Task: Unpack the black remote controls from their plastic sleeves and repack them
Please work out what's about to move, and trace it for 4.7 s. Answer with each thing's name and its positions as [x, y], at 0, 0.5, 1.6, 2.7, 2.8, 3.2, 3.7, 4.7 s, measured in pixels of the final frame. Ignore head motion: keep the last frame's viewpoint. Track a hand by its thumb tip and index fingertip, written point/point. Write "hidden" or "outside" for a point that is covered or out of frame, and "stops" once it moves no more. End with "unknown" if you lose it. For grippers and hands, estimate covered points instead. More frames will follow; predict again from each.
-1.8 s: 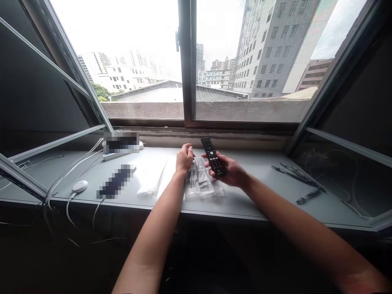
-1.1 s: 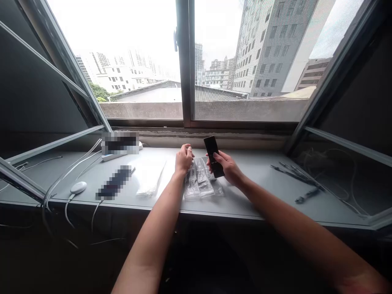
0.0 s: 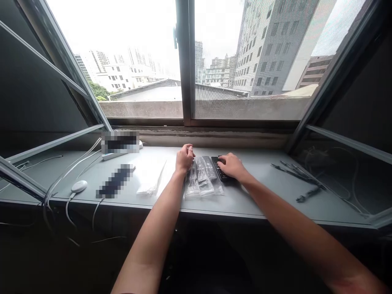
black remote control: [211, 171] [211, 171] [208, 170] [203, 163] [201, 161] [205, 159] [208, 164] [208, 165]
clear plastic sleeve: [212, 176] [212, 176] [208, 173] [204, 165] [202, 162] [207, 163] [210, 166] [210, 166]
left hand: [191, 147]/[193, 146] [191, 147]/[194, 147] [204, 161]/[201, 158] [195, 147]/[191, 145] [192, 145]/[187, 144] [194, 143]/[190, 143] [197, 142]/[204, 150] [198, 142]/[205, 149]
right hand: [218, 162]/[217, 159] [211, 164]/[212, 161] [209, 174]/[211, 174] [207, 167]/[209, 168] [205, 170]/[208, 170] [210, 155]/[206, 155] [206, 168]/[207, 168] [205, 169]/[206, 170]

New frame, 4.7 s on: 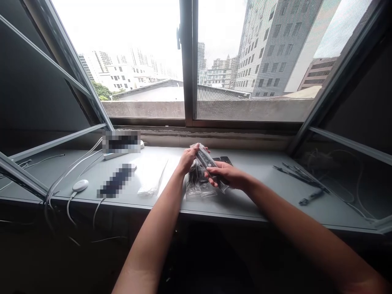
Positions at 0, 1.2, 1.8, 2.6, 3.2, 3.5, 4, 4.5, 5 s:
black remote control: [211, 166] [212, 166] [214, 166] [213, 165] [214, 166] [216, 165] [221, 161] [215, 177] [217, 169]
clear plastic sleeve: [212, 167] [206, 158] [203, 153] [199, 150] [199, 149] [193, 146] [200, 153] [191, 159] [194, 155]
right hand: [207, 169]/[208, 171] [208, 166]/[208, 168] [208, 165]/[209, 167] [208, 165]/[207, 167] [208, 165]/[208, 167] [209, 162]/[208, 164] [214, 154]/[209, 153] [206, 179]/[199, 181] [208, 168]/[201, 167]

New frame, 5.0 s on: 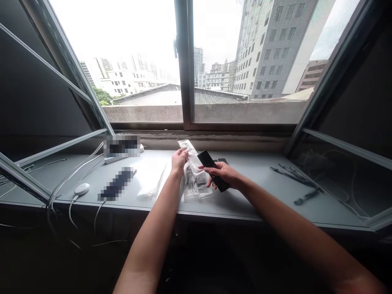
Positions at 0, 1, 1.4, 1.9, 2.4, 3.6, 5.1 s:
black remote control: [213, 171] [213, 172] [214, 167] [211, 161] [213, 154] [211, 154] [209, 149]
clear plastic sleeve: [192, 158] [156, 177] [153, 179] stops
left hand: [189, 150]/[187, 149] [164, 172]/[154, 161] [160, 177]/[155, 160] [200, 143]/[196, 140] [189, 144]/[192, 145] [189, 149]/[193, 149] [189, 149]/[193, 149]
right hand: [204, 170]/[199, 170] [205, 172]/[199, 172] [207, 161]/[201, 164] [204, 154]/[201, 159] [213, 145]/[206, 146] [211, 149]/[210, 149] [207, 156]/[207, 149]

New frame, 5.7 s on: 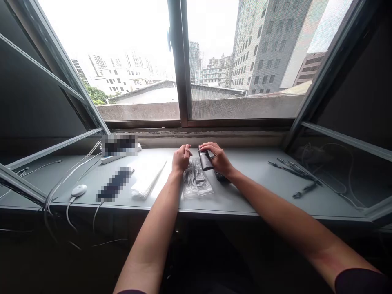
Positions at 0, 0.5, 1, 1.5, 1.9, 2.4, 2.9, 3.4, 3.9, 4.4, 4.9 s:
black remote control: [205, 158] [203, 158] [201, 147] [202, 151] [204, 151] [205, 149] [202, 151] [199, 157] [203, 153] [208, 167] [209, 167]
right hand: [203, 155]/[199, 153] [203, 155]/[197, 147] [199, 156]/[200, 149] [207, 145]/[202, 151] [206, 145]/[201, 148] [208, 146]/[202, 147] [200, 152]/[202, 148] [200, 156]/[197, 155] [202, 152]/[205, 136] [204, 163]/[202, 159] [202, 161]/[201, 161]

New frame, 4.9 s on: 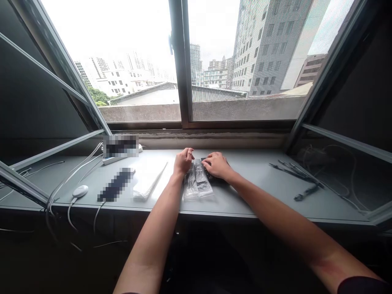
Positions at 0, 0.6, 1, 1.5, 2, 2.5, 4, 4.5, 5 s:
black remote control: [200, 175] [200, 175] [200, 175] [200, 177] [200, 176] [201, 166] [199, 169] [200, 166] [201, 166]
clear plastic sleeve: [201, 179] [201, 179] [201, 179] [201, 181] [201, 180] [201, 167] [200, 173] [202, 170] [203, 170]
left hand: [190, 150]/[195, 151] [195, 154]/[196, 156] [198, 161]/[197, 157] [198, 160]/[198, 158] [198, 160]/[198, 158] [195, 156]/[198, 157] [187, 143]/[194, 145] [190, 144]/[196, 146] [192, 145]/[195, 145]
right hand: [202, 162]/[202, 163] [196, 168]/[196, 165] [194, 184]/[200, 176] [194, 185]/[197, 183] [197, 187]/[198, 184] [196, 162]/[198, 163] [194, 166]/[194, 168] stops

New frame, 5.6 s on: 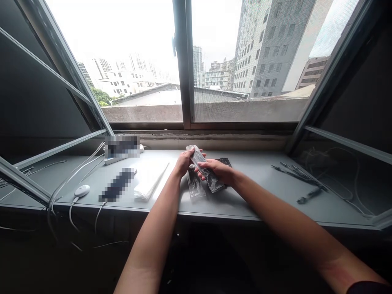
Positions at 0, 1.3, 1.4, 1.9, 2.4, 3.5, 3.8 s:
clear plastic sleeve: [203, 167] [197, 158] [197, 158] [195, 153] [194, 153] [189, 149] [188, 150]

